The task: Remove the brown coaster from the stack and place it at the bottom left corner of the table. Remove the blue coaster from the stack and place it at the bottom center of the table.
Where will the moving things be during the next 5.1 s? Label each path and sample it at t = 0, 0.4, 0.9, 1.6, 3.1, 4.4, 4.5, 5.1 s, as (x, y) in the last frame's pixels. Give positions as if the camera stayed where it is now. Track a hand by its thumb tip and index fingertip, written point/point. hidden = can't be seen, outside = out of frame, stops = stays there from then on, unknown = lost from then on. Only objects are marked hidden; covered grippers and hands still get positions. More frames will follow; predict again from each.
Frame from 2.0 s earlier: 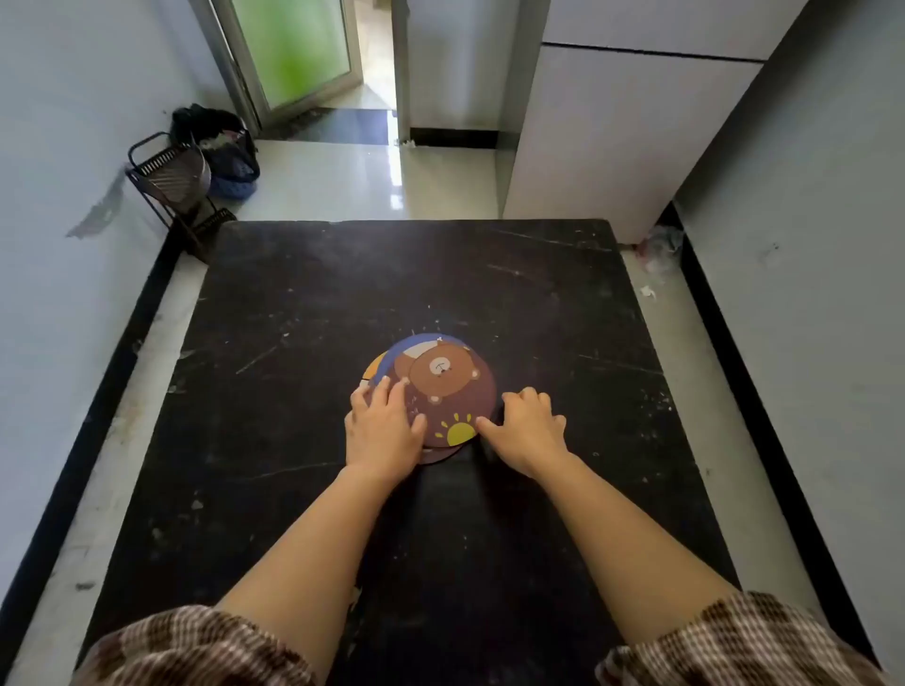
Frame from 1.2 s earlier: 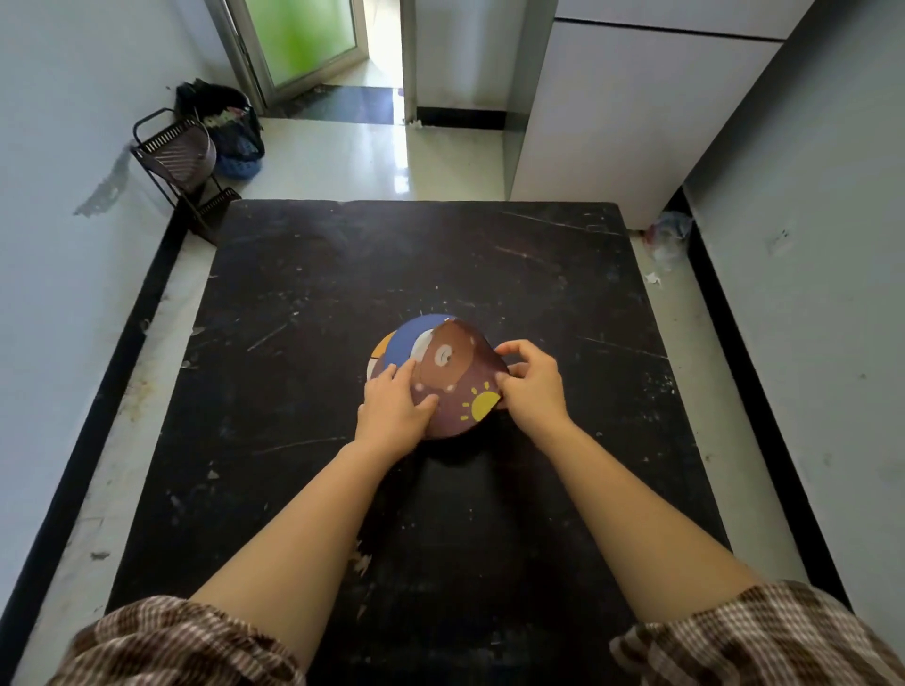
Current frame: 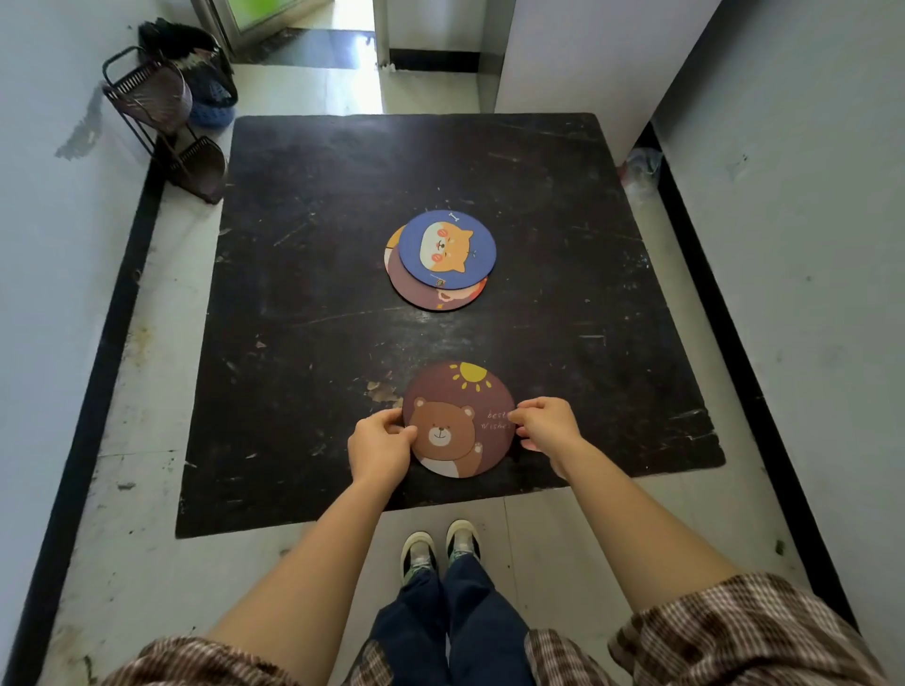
brown bear coaster: (460, 419) (462, 431) (466, 438) stops
blue dog coaster: (447, 249) (447, 249) (447, 249) (447, 249) (447, 249) (447, 249) (447, 249) (463, 240)
left hand: (411, 425)/(404, 411) (414, 453)/(405, 438) (417, 459)/(409, 445) (440, 439)/(420, 415) (662, 279)/(636, 273) (458, 259)/(424, 261) (450, 260)/(417, 264) (438, 258)/(427, 257)
right hand: (509, 415)/(513, 411) (512, 439)/(516, 430) (515, 447)/(522, 442) (529, 437)/(542, 428) (690, 261)/(677, 239) (491, 226)/(476, 216) (487, 229)/(475, 221) (486, 217)/(465, 200)

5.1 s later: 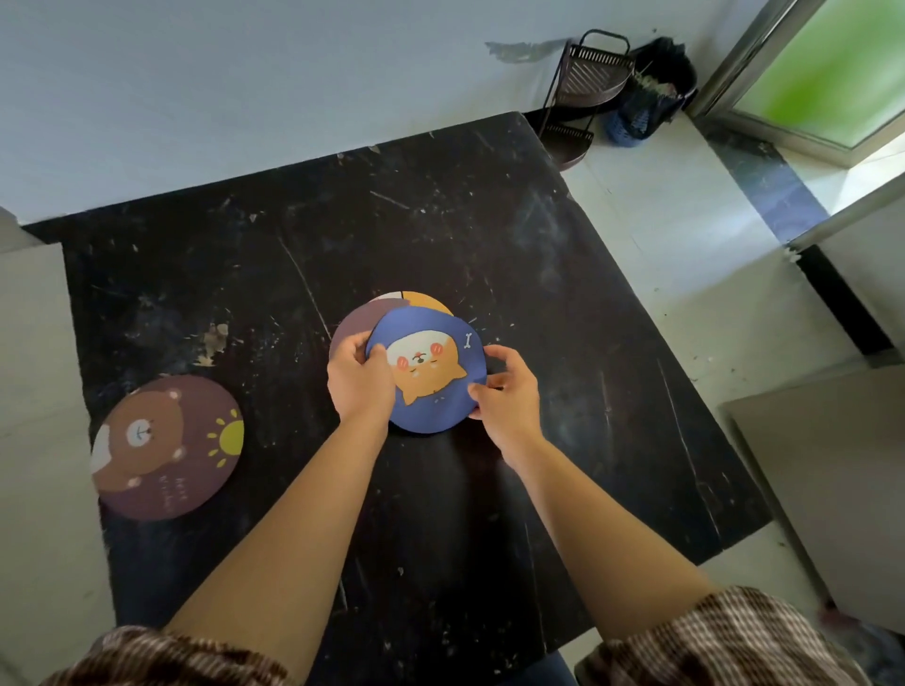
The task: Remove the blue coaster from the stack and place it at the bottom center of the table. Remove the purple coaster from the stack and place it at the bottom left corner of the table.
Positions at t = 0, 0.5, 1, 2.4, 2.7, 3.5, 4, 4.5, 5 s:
blue dog coaster: (426, 369) (522, 507) (531, 531) (508, 586) stops
left hand: (372, 343)/(374, 332) (492, 459)/(473, 432) (488, 537)/(469, 526) (460, 631)/(433, 619) (459, 631)/(434, 620) (475, 610)/(448, 591) (604, 516)/(578, 492) (736, 427)/(700, 411) (680, 337)/(647, 325)
right hand: (472, 389)/(479, 353) (570, 451)/(531, 440) (584, 507)/(586, 493) (572, 569)/(567, 555) (567, 565)/(562, 546) (574, 562)/(576, 528) (666, 512)/(665, 473) (782, 422)/(763, 389) (724, 327)/(704, 293)

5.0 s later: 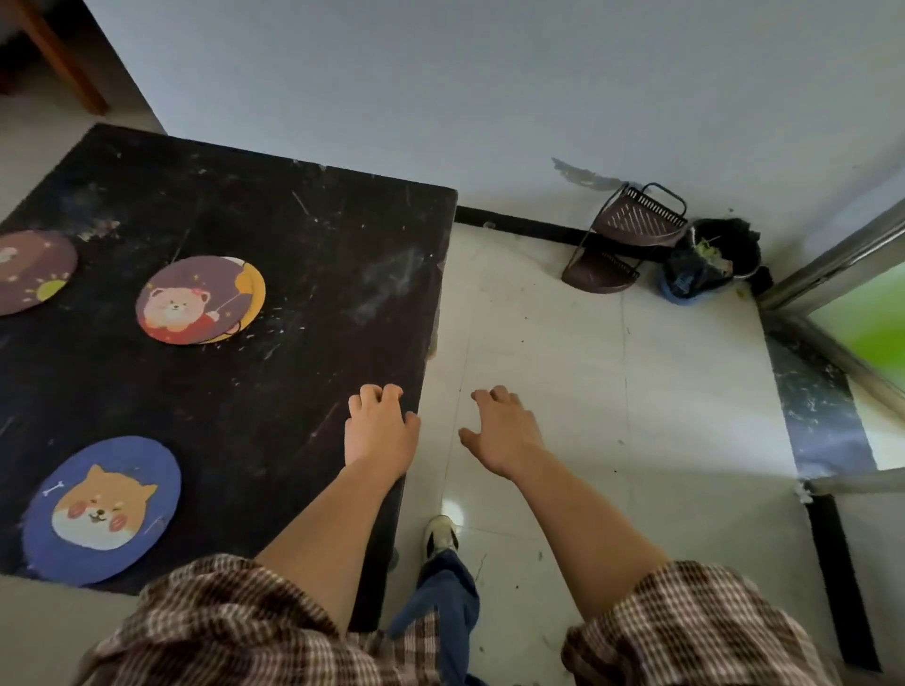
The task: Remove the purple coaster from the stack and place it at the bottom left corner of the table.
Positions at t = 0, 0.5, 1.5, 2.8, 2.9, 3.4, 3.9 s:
purple coaster with pink bear: (197, 298) (197, 298) (197, 298) (215, 285) (232, 286) (354, 296) (380, 324)
left hand: (408, 406)/(396, 384) (377, 359)/(355, 343) (269, 317)/(237, 328) (206, 321)/(181, 321) (233, 324)/(211, 322) (345, 337)/(338, 342) (385, 366)/(381, 366)
right hand: (463, 425)/(476, 390) (420, 342)/(420, 311) (301, 281)/(286, 261) (243, 258)/(247, 260) (267, 264)/(256, 259) (365, 257)/(344, 260) (388, 286)/(374, 283)

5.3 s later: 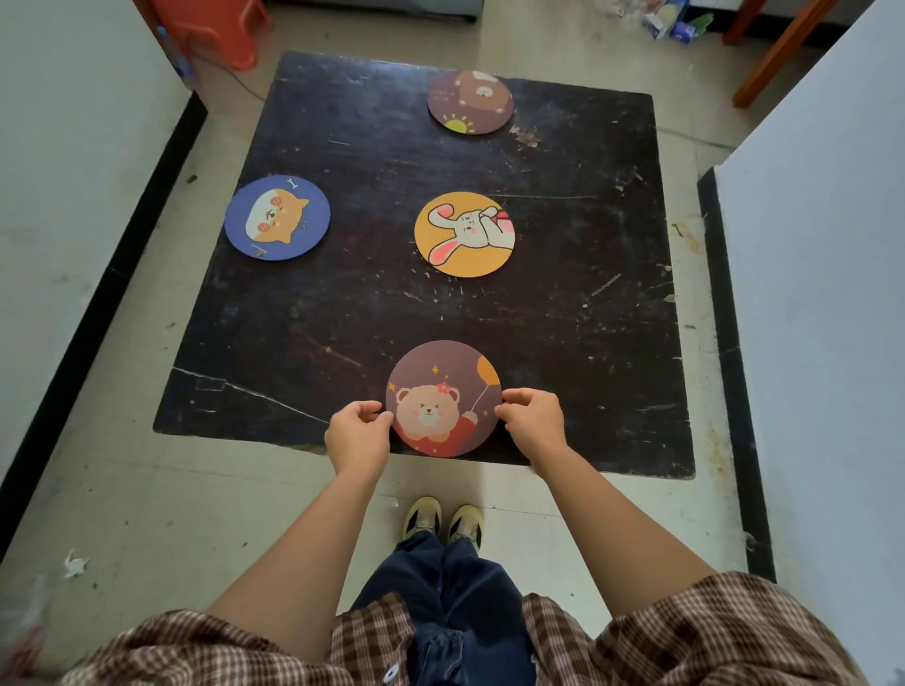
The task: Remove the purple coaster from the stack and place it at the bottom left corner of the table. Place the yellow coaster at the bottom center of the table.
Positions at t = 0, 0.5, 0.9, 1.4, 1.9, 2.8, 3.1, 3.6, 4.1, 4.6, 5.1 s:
yellow rabbit coaster: (465, 235) (465, 235) (465, 235) (465, 235) (465, 235) (465, 235) (466, 237) (471, 233) (533, 244) (611, 240) (622, 245)
left hand: (386, 411)/(377, 406) (437, 381)/(430, 369) (534, 364)/(524, 345) (635, 368)/(608, 352) (607, 319)/(577, 311) (493, 251)/(464, 263) (482, 255)/(463, 282) (490, 259)/(461, 264) (547, 278)/(532, 278) (613, 275)/(608, 275) (626, 280)/(612, 288)
right hand: (501, 407)/(498, 394) (515, 398)/(522, 382) (586, 374)/(590, 353) (678, 359)/(672, 339) (642, 308)/(623, 281) (517, 211)/(490, 195) (488, 202)/(466, 189) (480, 187)/(466, 185) (546, 202)/(529, 201) (627, 202)/(625, 196) (637, 207)/(639, 200)

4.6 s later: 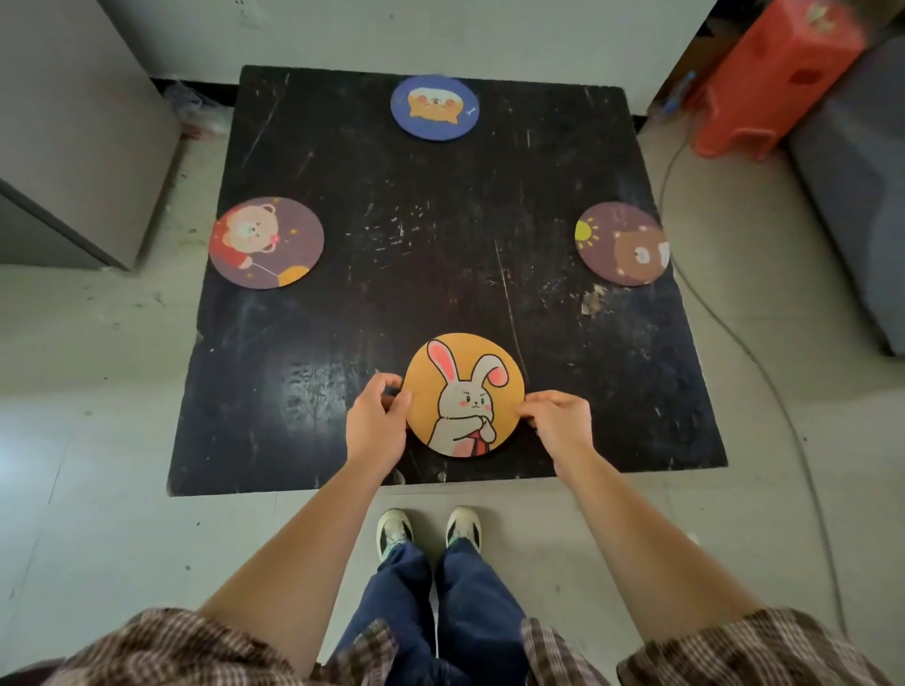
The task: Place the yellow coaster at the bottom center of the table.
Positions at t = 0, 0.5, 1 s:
yellow rabbit coaster: (464, 395) (469, 419) (465, 418)
left hand: (406, 387)/(404, 381) (409, 411)/(403, 402) (414, 423)/(401, 406)
right hand: (515, 406)/(518, 398) (519, 429)/(523, 424) (516, 427)/(519, 422)

